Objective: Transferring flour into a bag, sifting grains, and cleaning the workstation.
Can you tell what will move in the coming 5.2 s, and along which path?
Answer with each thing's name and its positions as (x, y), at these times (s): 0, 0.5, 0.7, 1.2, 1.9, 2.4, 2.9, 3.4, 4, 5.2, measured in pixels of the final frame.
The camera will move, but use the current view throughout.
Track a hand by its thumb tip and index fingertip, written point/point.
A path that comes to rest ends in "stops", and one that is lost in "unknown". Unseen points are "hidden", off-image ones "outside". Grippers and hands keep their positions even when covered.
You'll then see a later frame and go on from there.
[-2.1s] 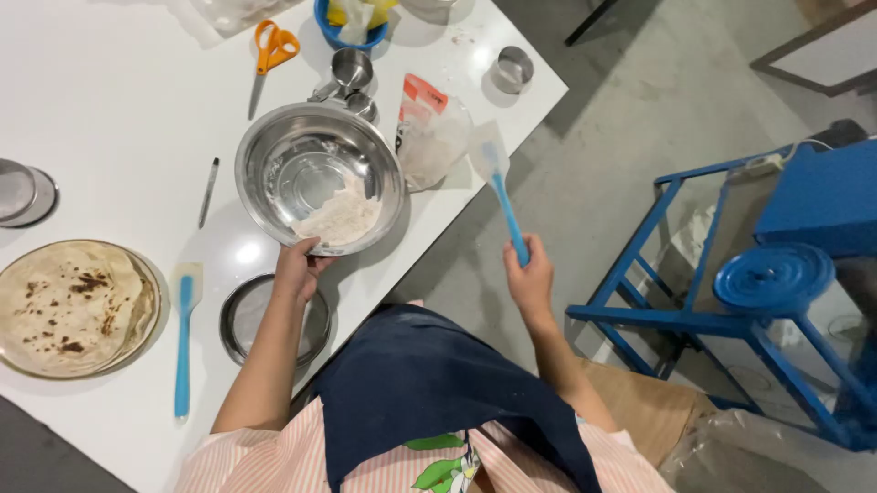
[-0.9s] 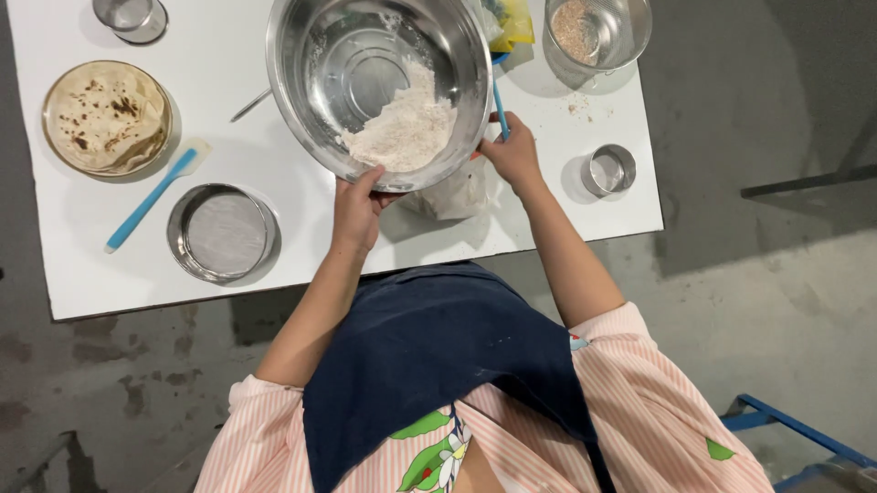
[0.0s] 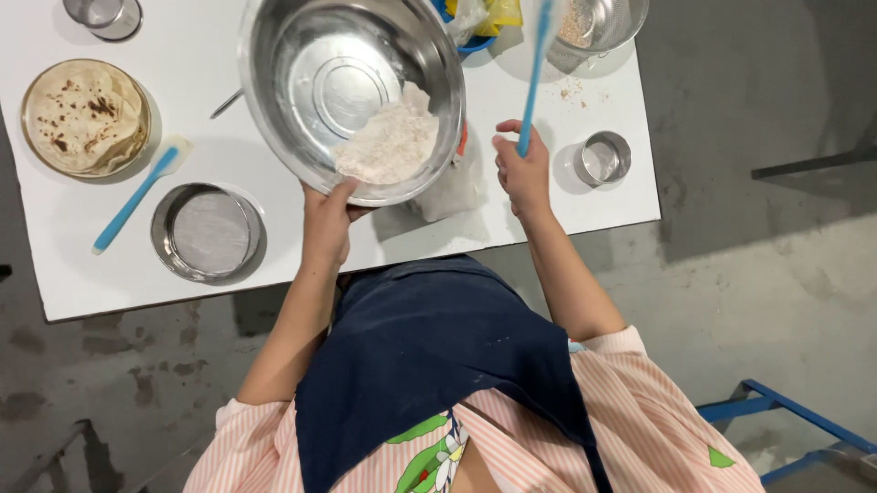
large steel mixing bowl: (352, 90) (259, 84) (257, 92) (231, 131) (322, 82) (354, 97) (371, 88) (385, 86) (391, 85) (399, 77)
blue silicone spatula: (536, 71) (451, 61) (449, 81) (361, 128) (469, 67) (461, 71) (489, 73) (522, 57) (473, 79) (474, 103)
clear plastic flour bag with red print: (449, 185) (431, 171) (436, 171) (429, 164) (433, 182) (446, 182) (435, 185) stops
left hand: (351, 181)/(329, 155) (285, 186)/(270, 163) (280, 192)/(263, 168) (260, 214)/(254, 196) (328, 173)/(309, 151) (336, 187)/(294, 139) (344, 178)/(286, 124) (349, 174)/(294, 115) (345, 178)/(293, 113) (350, 177)/(303, 106)
right hand: (495, 141)/(498, 133) (442, 121)/(435, 114) (454, 145)/(445, 139) (389, 185)/(379, 174) (447, 131)/(456, 108) (459, 137)/(461, 110) (470, 142)/(476, 112) (510, 126)/(511, 124) (538, 78)/(528, 71) (537, 77)/(506, 87)

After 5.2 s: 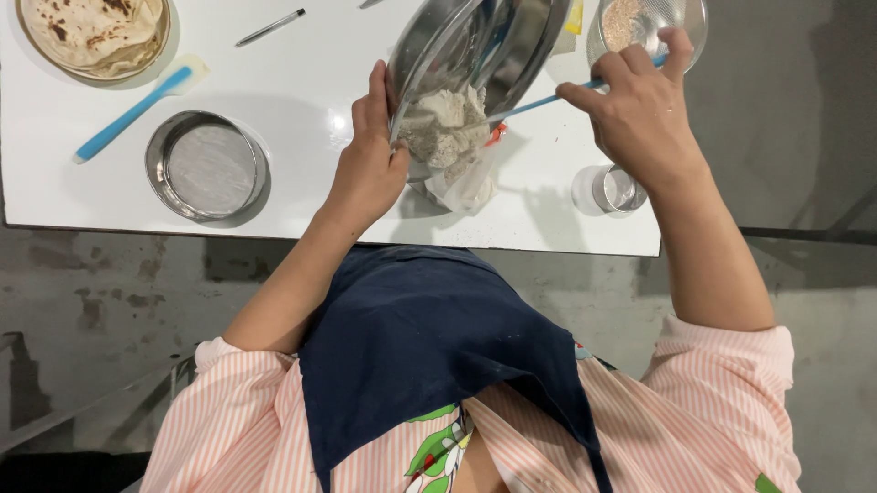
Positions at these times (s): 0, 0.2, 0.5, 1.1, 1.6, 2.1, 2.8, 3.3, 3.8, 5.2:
large steel mixing bowl: (476, 58) (475, 52) (480, 54) (494, 60) (487, 60) (501, 62) (523, 80) (523, 87) (513, 95) (523, 101)
blue silicone spatula: (537, 103) (548, 71) (548, 86) (546, 87) (531, 129) (540, 154) (549, 120) (571, 98) (593, 112) (635, 119)
left hand: (395, 148)/(370, 61) (398, 149)/(371, 61) (398, 153)/(372, 63) (407, 164)/(391, 71) (404, 160)/(385, 68) (411, 164)/(400, 70) (420, 165)/(418, 77) (422, 169)/(421, 83) (414, 176)/(414, 91) (420, 170)/(414, 96)
right hand: (609, 93)/(574, 96) (622, 78)/(592, 75) (632, 96)/(605, 87) (614, 83)/(579, 84) (612, 104)/(579, 110) (609, 122)/(581, 133) (566, 102)/(551, 106) (605, 99)/(587, 103) (593, 120)/(585, 115) (567, 122)/(556, 121)

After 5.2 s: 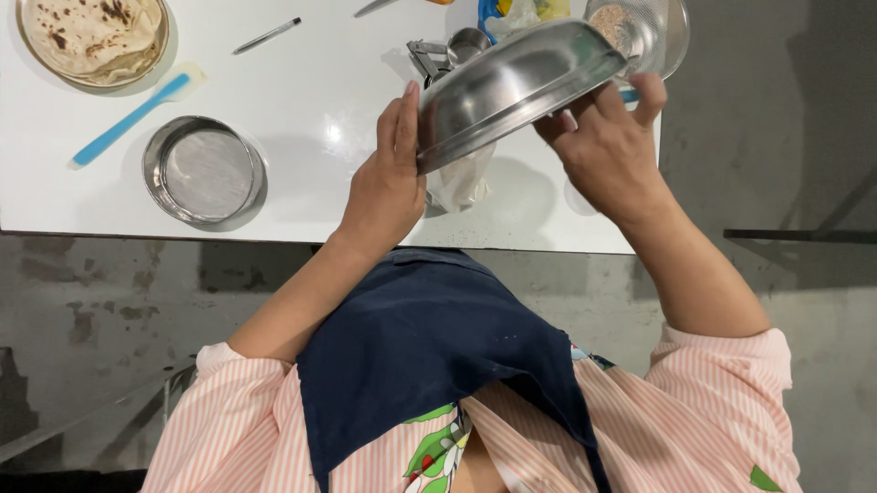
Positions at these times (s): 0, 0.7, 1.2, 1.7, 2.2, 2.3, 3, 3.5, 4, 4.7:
large steel mixing bowl: (517, 90) (511, 89) (495, 69) (323, 85) (344, 128) (343, 130) (403, 161) (412, 157) stops
blue silicone spatula: (625, 96) (625, 101) (558, 100) (366, 117) (319, 130) stops
clear plastic flour bag with red print: (460, 181) (460, 181) (460, 181) (460, 181) (451, 140) (453, 139) (531, 49) outside (356, 8) (274, 43)
left hand: (418, 163)/(411, 86) (407, 163)/(401, 79) (398, 150)/(379, 69) (295, 168)/(272, 135) (299, 183)/(300, 163) (298, 182)/(297, 160) (354, 190)/(349, 171) (364, 104)/(380, 118) (333, 48)/(345, 31) (256, 40)/(289, 54)
right hand: (560, 112)/(549, 112) (556, 126)/(552, 124) (601, 113)/(579, 113) (441, 172)/(421, 143) (480, 174)/(481, 146) (496, 157)/(499, 153) (607, 46)/(598, 30) outside outside (290, 82)/(298, 69)

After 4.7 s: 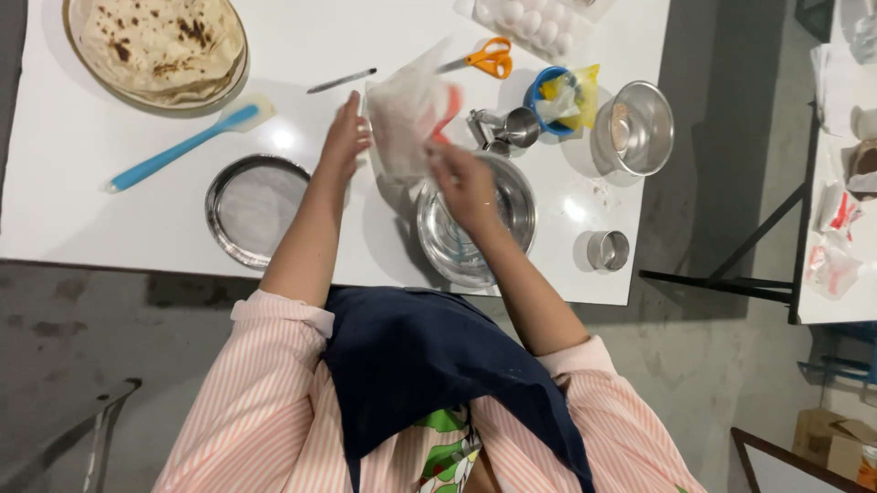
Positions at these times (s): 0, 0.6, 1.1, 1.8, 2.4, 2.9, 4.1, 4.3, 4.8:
large steel mixing bowl: (476, 219) (476, 219) (476, 219) (509, 223) (511, 210) stops
blue silicone spatula: (498, 231) (498, 231) (498, 231) (498, 231) (642, 249) (627, 247) (594, 228) (604, 229) (707, 207)
clear plastic flour bag with red print: (408, 120) (403, 135) (408, 149) stops
steel mesh colander with grains: (636, 129) (636, 129) (636, 129) (644, 127) (608, 171) (560, 197) (516, 202) stops
left hand: (356, 95)/(369, 104) (383, 121)/(372, 107) (407, 124)/(397, 95) (469, 241)/(459, 216) (555, 251)/(529, 233) (526, 255)/(512, 230) (461, 243)/(460, 228) (462, 242)/(461, 222) (491, 237)/(490, 226)
right hand: (430, 164)/(433, 150) (444, 135)/(439, 126) (490, 175)/(490, 151) (634, 160)/(633, 163) (641, 206)/(633, 197) (604, 228)/(597, 216) (607, 204)/(599, 201) (611, 193)/(607, 182) (640, 200)/(636, 190)

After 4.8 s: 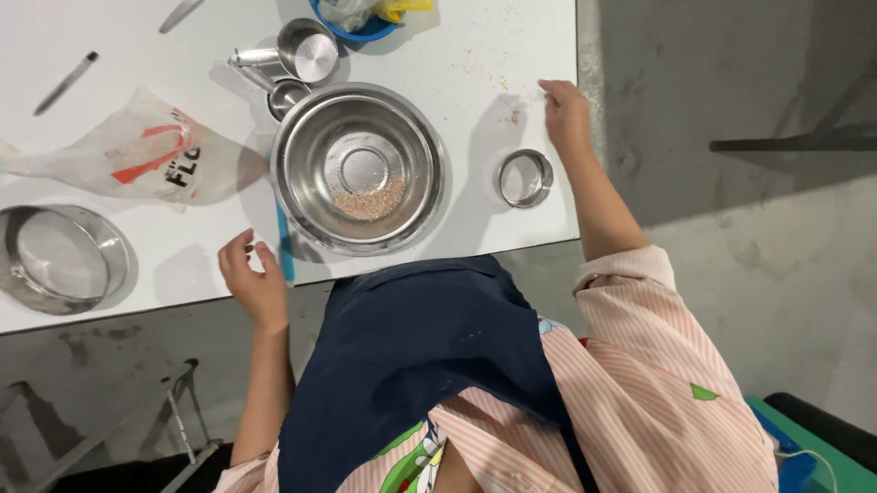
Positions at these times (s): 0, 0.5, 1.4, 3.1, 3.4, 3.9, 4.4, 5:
left hand: (259, 244)/(250, 231) (273, 216)/(271, 206) (682, 262)/(687, 255) unknown
right hand: (544, 100)/(533, 87) (511, 123)/(512, 121) (705, 281)/(700, 278) outside outside outside outside outside

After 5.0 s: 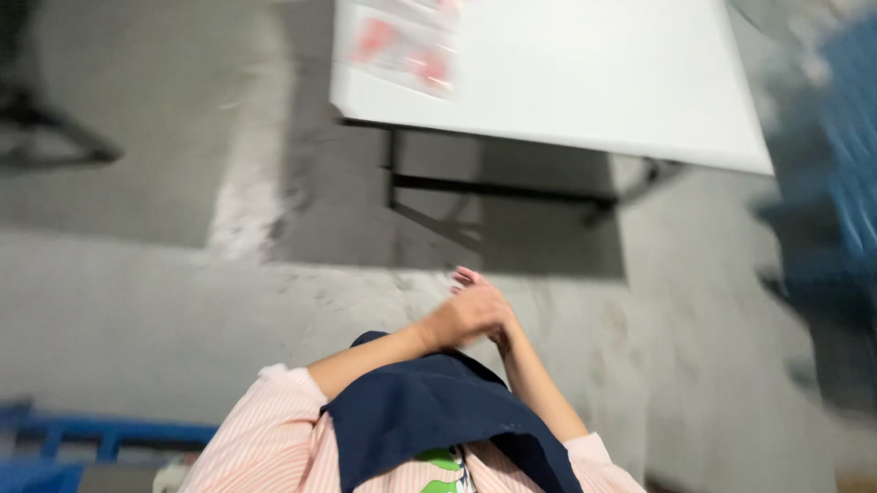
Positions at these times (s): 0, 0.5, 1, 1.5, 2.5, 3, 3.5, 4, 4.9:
left hand: (488, 320)/(501, 309) (247, 170)/(256, 170) (29, 79)/(68, 61) outside outside outside outside outside outside
right hand: (472, 282)/(459, 275) (251, 132)/(235, 154) (114, 99)/(97, 89) (185, 1)/(198, 12) outside outside outside outside outside

